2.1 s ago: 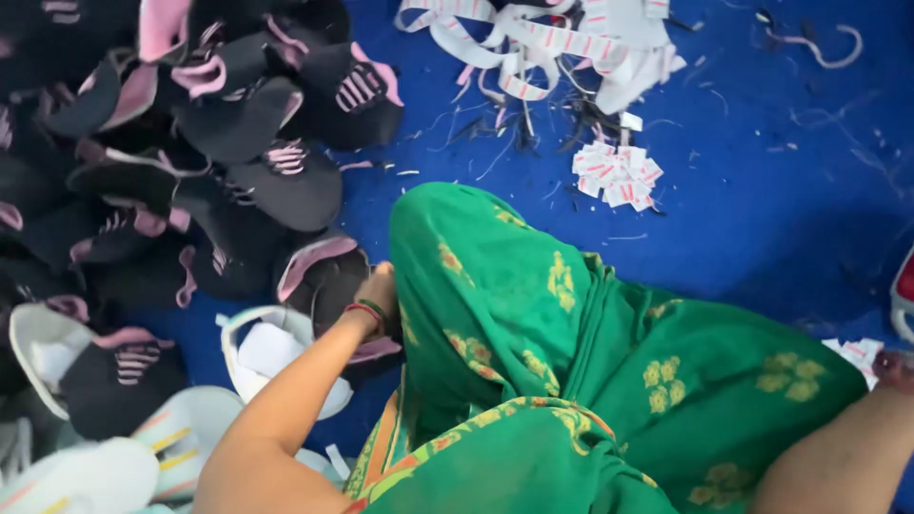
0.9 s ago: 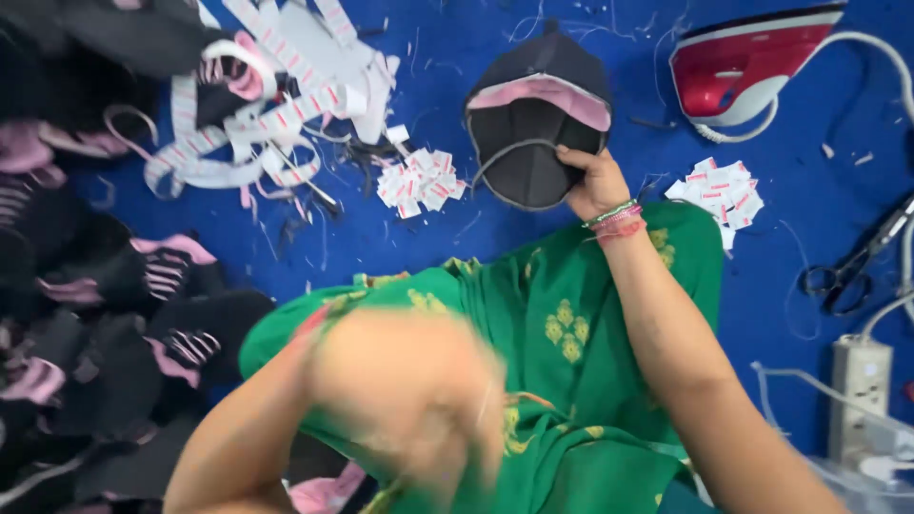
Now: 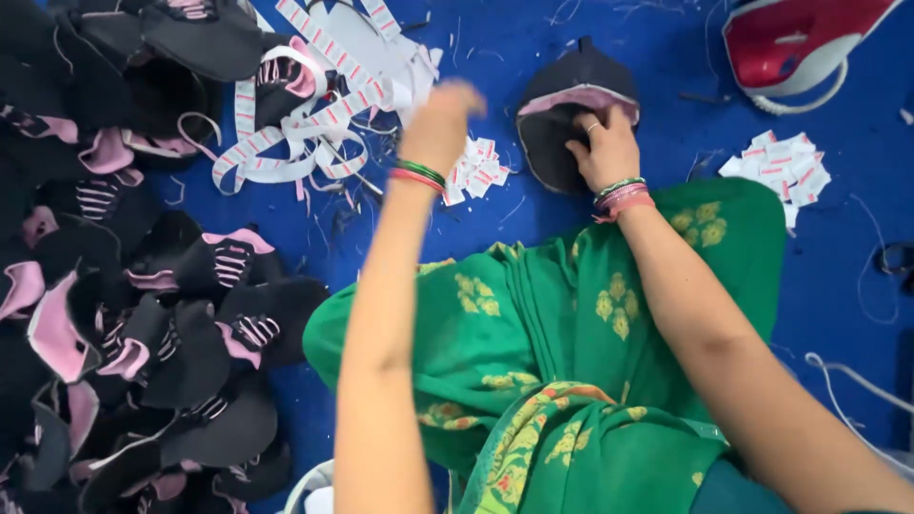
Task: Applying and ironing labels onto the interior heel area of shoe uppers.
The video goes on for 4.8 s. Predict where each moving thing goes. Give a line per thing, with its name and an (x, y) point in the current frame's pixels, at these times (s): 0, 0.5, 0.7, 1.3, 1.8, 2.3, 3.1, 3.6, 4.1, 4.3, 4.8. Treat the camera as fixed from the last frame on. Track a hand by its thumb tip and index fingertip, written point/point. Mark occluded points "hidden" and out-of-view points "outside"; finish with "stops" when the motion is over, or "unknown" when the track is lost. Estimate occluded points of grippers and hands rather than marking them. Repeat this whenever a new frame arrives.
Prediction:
red and white electric iron: (800, 46) (800, 46) (800, 46) (800, 46) (800, 46) (800, 46) (800, 46) (800, 46) (689, 66) (617, 114) (621, 122)
black shoe upper with pink lining: (576, 114) (562, 112) (562, 112) (562, 112) (584, 92) (580, 84) (568, 90) (560, 99) (550, 100) (544, 102) (546, 93)
small white label with red print: hidden hidden hidden (508, 163) (581, 120) (580, 81) (567, 79) (562, 79) (551, 78) stops
left hand: (458, 119)/(477, 121) (459, 143)/(459, 143) (453, 135)/(454, 125) (504, 168)/(502, 166) (563, 113)/(570, 107) (573, 80)/(568, 71) (557, 123)/(563, 89) (549, 122)/(559, 87) (541, 119)/(551, 84) stops
right hand: (572, 139)/(581, 114) (537, 237)/(527, 220) (521, 182)/(519, 166) (518, 173)/(520, 156) (592, 135)/(596, 97) (580, 149)/(595, 91) (576, 145)/(572, 88) (669, 136)/(696, 120) (688, 70)/(726, 36) (592, 117)/(604, 69) (579, 97)/(597, 60)

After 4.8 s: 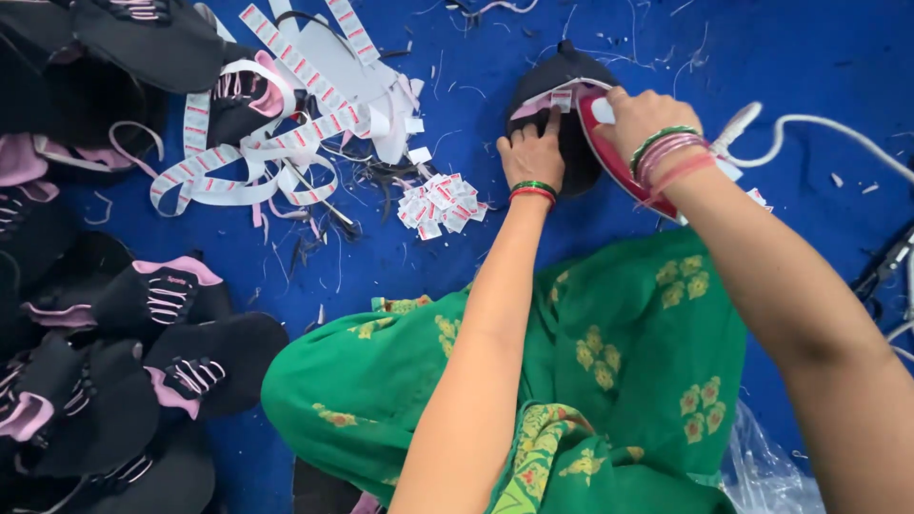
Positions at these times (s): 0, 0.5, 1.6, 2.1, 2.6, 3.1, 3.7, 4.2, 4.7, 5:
red and white electric iron: (633, 154) (609, 138) (636, 139) (588, 147) (587, 152) (585, 145) (671, 150) (680, 108) (686, 82) (722, 121)
black shoe upper with pink lining: (561, 117) (565, 116) (561, 125) (555, 121) (552, 123) (550, 119) (536, 121) hidden hidden hidden
black shoe upper with pink lining: (214, 364) (214, 364) (214, 364) (214, 364) (214, 364) (214, 364) (214, 364) (214, 364) (187, 307) (232, 207)
small white label with red print: (560, 100) hidden (559, 109) hidden hidden hidden (530, 108) hidden hidden hidden
left hand: (546, 141)/(554, 104) (541, 155)/(523, 116) (527, 169)/(530, 118) (517, 169)/(521, 119) (528, 151)/(535, 111) (521, 151)/(519, 104) (496, 119)/(507, 81) (364, 34)/outside (193, 334)/(163, 316) (265, 237)/(238, 238)
right hand: (594, 125)/(613, 92) (585, 117)/(600, 84) (601, 142)/(614, 111) (557, 149)/(554, 104) (554, 130)/(574, 94) (566, 136)/(585, 101) (642, 150)/(653, 101) unknown

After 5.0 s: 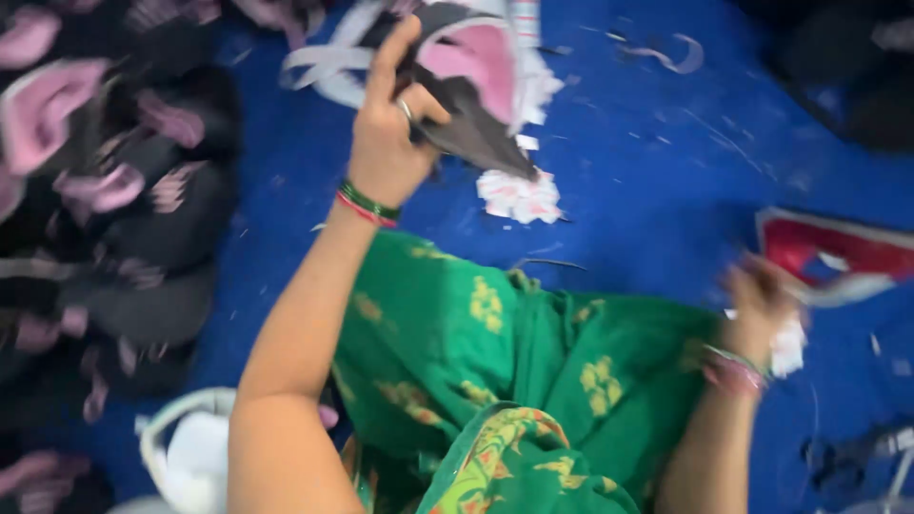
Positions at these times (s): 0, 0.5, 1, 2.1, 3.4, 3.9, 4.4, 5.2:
red and white electric iron: (835, 257) (835, 257) (835, 257) (835, 257) (835, 257) (835, 257) (844, 243) (743, 247)
black shoe upper with pink lining: (464, 86) (697, 195) (670, 196) (696, 200) (701, 193) (691, 192) (693, 185) (689, 185)
small white label with red print: hidden hidden hidden (654, 197) (700, 183) (697, 177) (700, 166) (701, 170)
left hand: (448, 130)/(434, 117) (576, 158)/(603, 166) (544, 167)/(550, 155) (647, 184)/(650, 184) (666, 210)/(697, 185) (659, 207)/(693, 175) stops
right hand: (757, 277)/(777, 263) (680, 246)/(727, 208) (669, 247)/(722, 237) (641, 245)/(694, 201) (659, 240)/(703, 187) (799, 299)/(826, 310) (837, 250)/(889, 253) (732, 201)/(755, 185)

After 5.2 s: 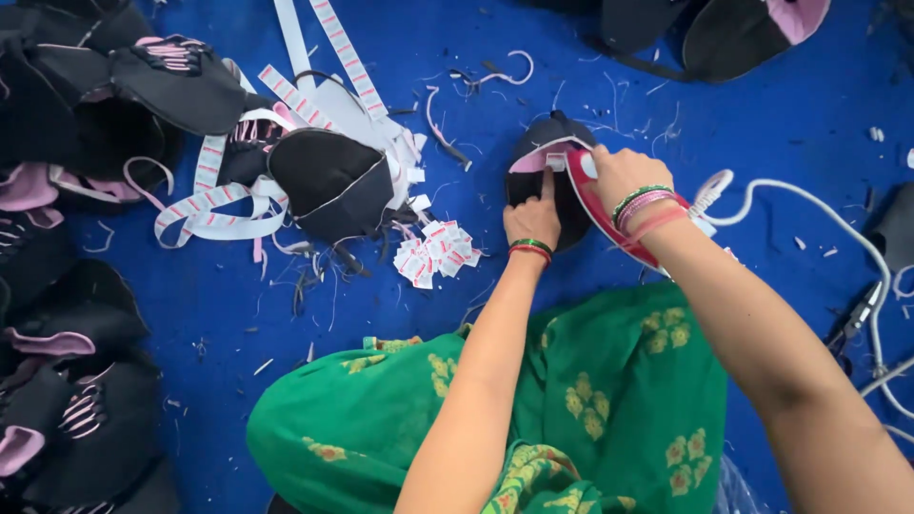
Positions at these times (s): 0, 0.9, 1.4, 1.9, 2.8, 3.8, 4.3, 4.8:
red and white electric iron: (621, 207) (581, 192) (593, 201) (582, 180) (600, 181) (734, 145) (768, 152) (768, 152)
black shoe upper with pink lining: (331, 181) (331, 181) (331, 181) (331, 181) (331, 181) (352, 135) (559, 190) (547, 202)
left hand: (542, 205)/(547, 165) (514, 203)/(512, 159) (514, 202)/(514, 162) (516, 195)/(518, 154) (517, 187)/(529, 153) (411, 154)/(392, 143) (542, 187)/(541, 167) (501, 203)/(518, 180)
right hand: (587, 180)/(597, 159) (553, 179)/(566, 154) (557, 181)/(575, 161) (554, 158)/(571, 136) (558, 171)/(573, 148) (721, 188)/(763, 166) (561, 228)/(570, 192) (534, 258)/(547, 193)

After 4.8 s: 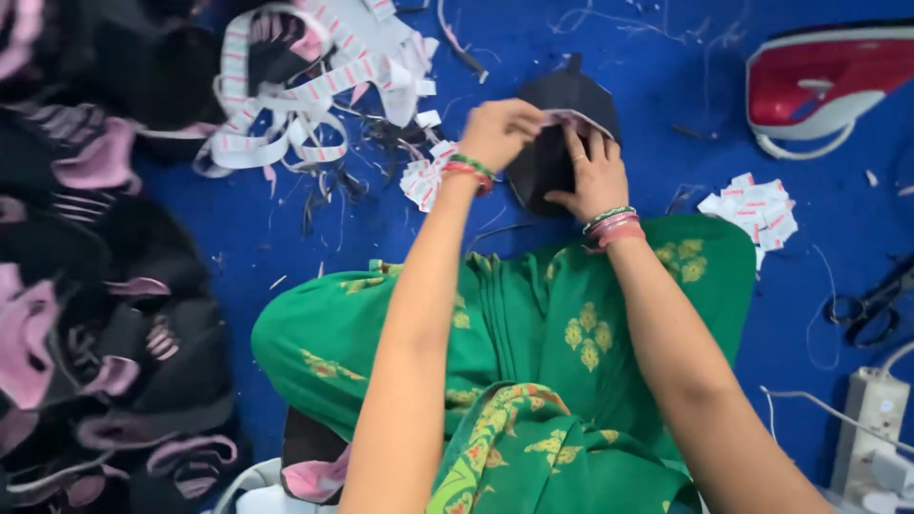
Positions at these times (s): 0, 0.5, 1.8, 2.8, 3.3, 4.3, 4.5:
black shoe upper with pink lining: (563, 140) (561, 139) (562, 123) (556, 128) (559, 122) (569, 120) (574, 117)
left hand: (513, 138)/(534, 110) (465, 151)/(461, 142) (540, 149)/(556, 117) (537, 158)/(547, 118) (538, 157)/(551, 121) (545, 145)/(560, 106) (555, 142)/(565, 98)
right hand: (549, 202)/(567, 126) (552, 200)/(567, 121) (552, 193)/(565, 121) (557, 189)/(564, 113) (555, 190)/(565, 108) (603, 174)/(616, 130) (744, 194)/(773, 191)

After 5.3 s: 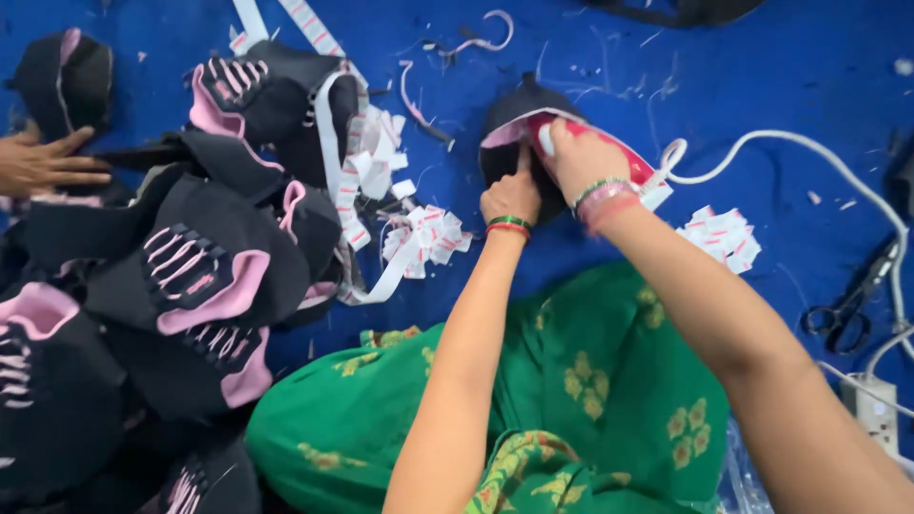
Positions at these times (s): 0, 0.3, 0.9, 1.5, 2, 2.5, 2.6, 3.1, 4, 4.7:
red and white electric iron: (593, 160) (596, 173) (579, 151) (572, 162) (575, 163) (575, 155) (568, 155) (605, 164) (764, 106) (730, 102)
black shoe upper with pink lining: (264, 93) (264, 93) (264, 93) (264, 93) (264, 93) (264, 93) (264, 93) (264, 93) (281, 73) (540, 166)
left hand: (522, 180)/(523, 136) (518, 179)/(519, 140) (532, 170)/(503, 118) (517, 184)/(496, 125) (510, 188)/(500, 131) (521, 186)/(513, 137) (521, 188)/(509, 137) (511, 186)/(506, 126) (288, 101)/(207, 73) (467, 122)/(486, 103)
right hand: (546, 160)/(558, 125) (565, 152)/(580, 124) (549, 143)/(557, 116) (542, 150)/(556, 123) (536, 153)/(557, 127) (536, 141)/(557, 117) (533, 133)/(555, 111) (573, 141)/(592, 108) (743, 145)/(768, 106) (561, 195)/(558, 170)

